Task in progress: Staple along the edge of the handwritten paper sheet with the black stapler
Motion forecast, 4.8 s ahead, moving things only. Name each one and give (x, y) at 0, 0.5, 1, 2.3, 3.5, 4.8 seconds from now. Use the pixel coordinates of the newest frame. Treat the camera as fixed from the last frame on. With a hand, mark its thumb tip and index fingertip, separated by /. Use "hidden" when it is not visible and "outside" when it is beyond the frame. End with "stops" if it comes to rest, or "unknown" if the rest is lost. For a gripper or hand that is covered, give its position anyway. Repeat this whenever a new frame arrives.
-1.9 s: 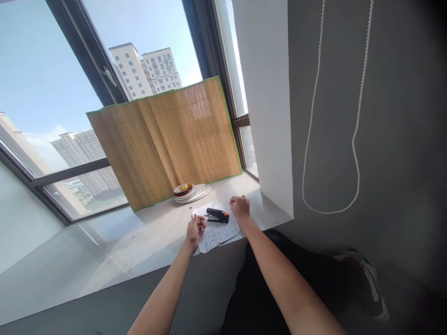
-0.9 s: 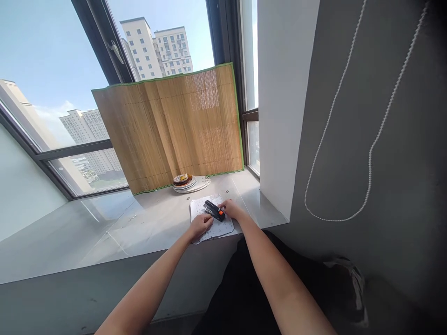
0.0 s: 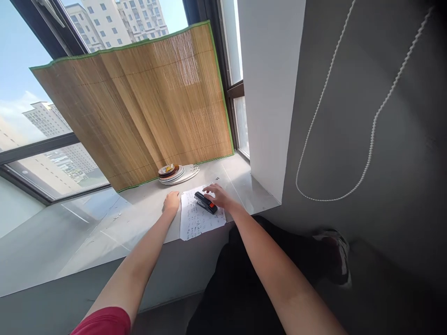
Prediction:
left hand: (178, 198)/(182, 196) (174, 205)/(179, 204) (175, 200)/(179, 202) (193, 205)/(191, 204) (193, 206)/(193, 201) (188, 203)/(187, 200)
right hand: (205, 196)/(202, 194) (203, 205)/(202, 198) stops

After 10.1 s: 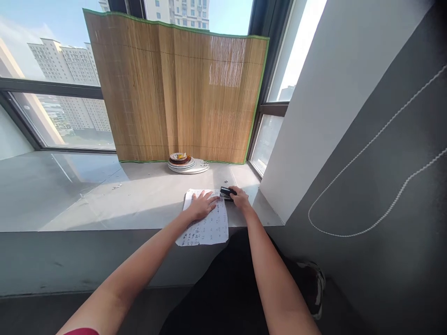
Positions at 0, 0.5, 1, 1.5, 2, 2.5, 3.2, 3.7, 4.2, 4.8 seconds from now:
black stapler: (228, 193) (223, 193) (221, 193) (220, 194) (218, 195) (232, 189) (210, 194) (228, 194) (218, 194) (177, 197)
handwritten paper sheet: (205, 221) (205, 221) (205, 221) (205, 221) (205, 221) (205, 221) (205, 221) (205, 221) (205, 221) (166, 215)
left hand: (215, 205)/(219, 198) (220, 206)/(225, 200) (222, 206)/(225, 201) (222, 206)/(225, 201) (222, 206)/(224, 202) (221, 205)/(219, 196) (165, 192)/(165, 187) (131, 198)/(128, 194) stops
right hand: (231, 194)/(226, 188) (227, 193)/(217, 187) (226, 193)/(216, 188) (225, 193)/(215, 188) (224, 198)/(212, 192) (234, 194)/(233, 188) (213, 200)/(213, 197) (234, 184)/(233, 189) (213, 187)/(212, 181) (179, 187)/(183, 179)

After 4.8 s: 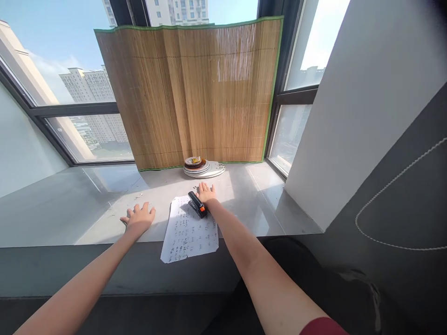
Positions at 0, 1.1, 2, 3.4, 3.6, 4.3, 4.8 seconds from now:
black stapler: (198, 205) (227, 200) (228, 202) (214, 204) (211, 206) (228, 201) (238, 205)
handwritten paper sheet: (190, 229) (228, 228) (233, 230) stops
left hand: (151, 209)/(148, 206) (217, 215)/(215, 204) (201, 198)/(206, 195) (209, 207)/(206, 201) (206, 205)/(204, 203) (211, 204)/(210, 206) (217, 209)/(209, 217)
right hand: (198, 194)/(201, 185) (233, 202)/(231, 199) (244, 195)/(242, 207) (220, 204)/(216, 205) (216, 208)/(213, 208) (225, 202)/(230, 197) (216, 213)/(210, 213)

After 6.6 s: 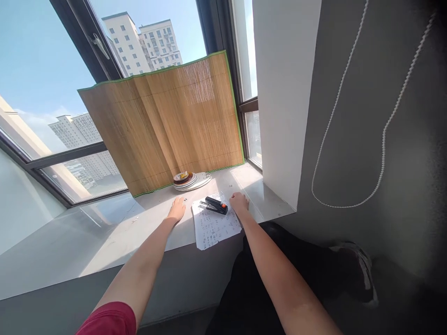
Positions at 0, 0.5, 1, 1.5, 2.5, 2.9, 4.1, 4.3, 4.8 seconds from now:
black stapler: (215, 205) (215, 205) (212, 203) (212, 204) (210, 206) (210, 207) stops
left hand: (187, 204)/(186, 202) (184, 215)/(188, 216) (191, 208)/(195, 207) (196, 210)/(200, 209) (199, 212)/(201, 210) stops
right hand: (232, 200)/(230, 202) (227, 200)/(222, 202) (210, 208)/(208, 198) (215, 208)/(209, 198) (216, 210)/(208, 201) (215, 210)/(207, 201) (212, 212)/(204, 205) stops

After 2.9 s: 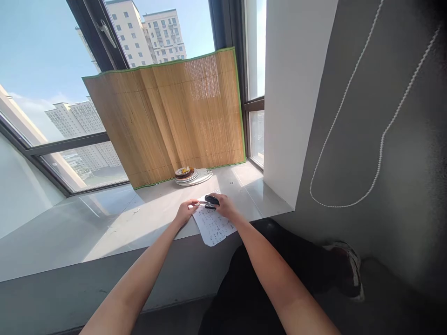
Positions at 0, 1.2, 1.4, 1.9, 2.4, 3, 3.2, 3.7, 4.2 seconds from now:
black stapler: (212, 202) (207, 204) (208, 205) (207, 204) (207, 204) (212, 200) (212, 201) (204, 208) (234, 190)
right hand: (216, 206)/(209, 197) (212, 208)/(206, 200) (213, 207)/(206, 200) (212, 208)/(206, 200) (213, 208)/(206, 200) (218, 204)/(211, 196) (218, 204)/(210, 196) (207, 211)/(199, 205) (236, 192)/(231, 185)

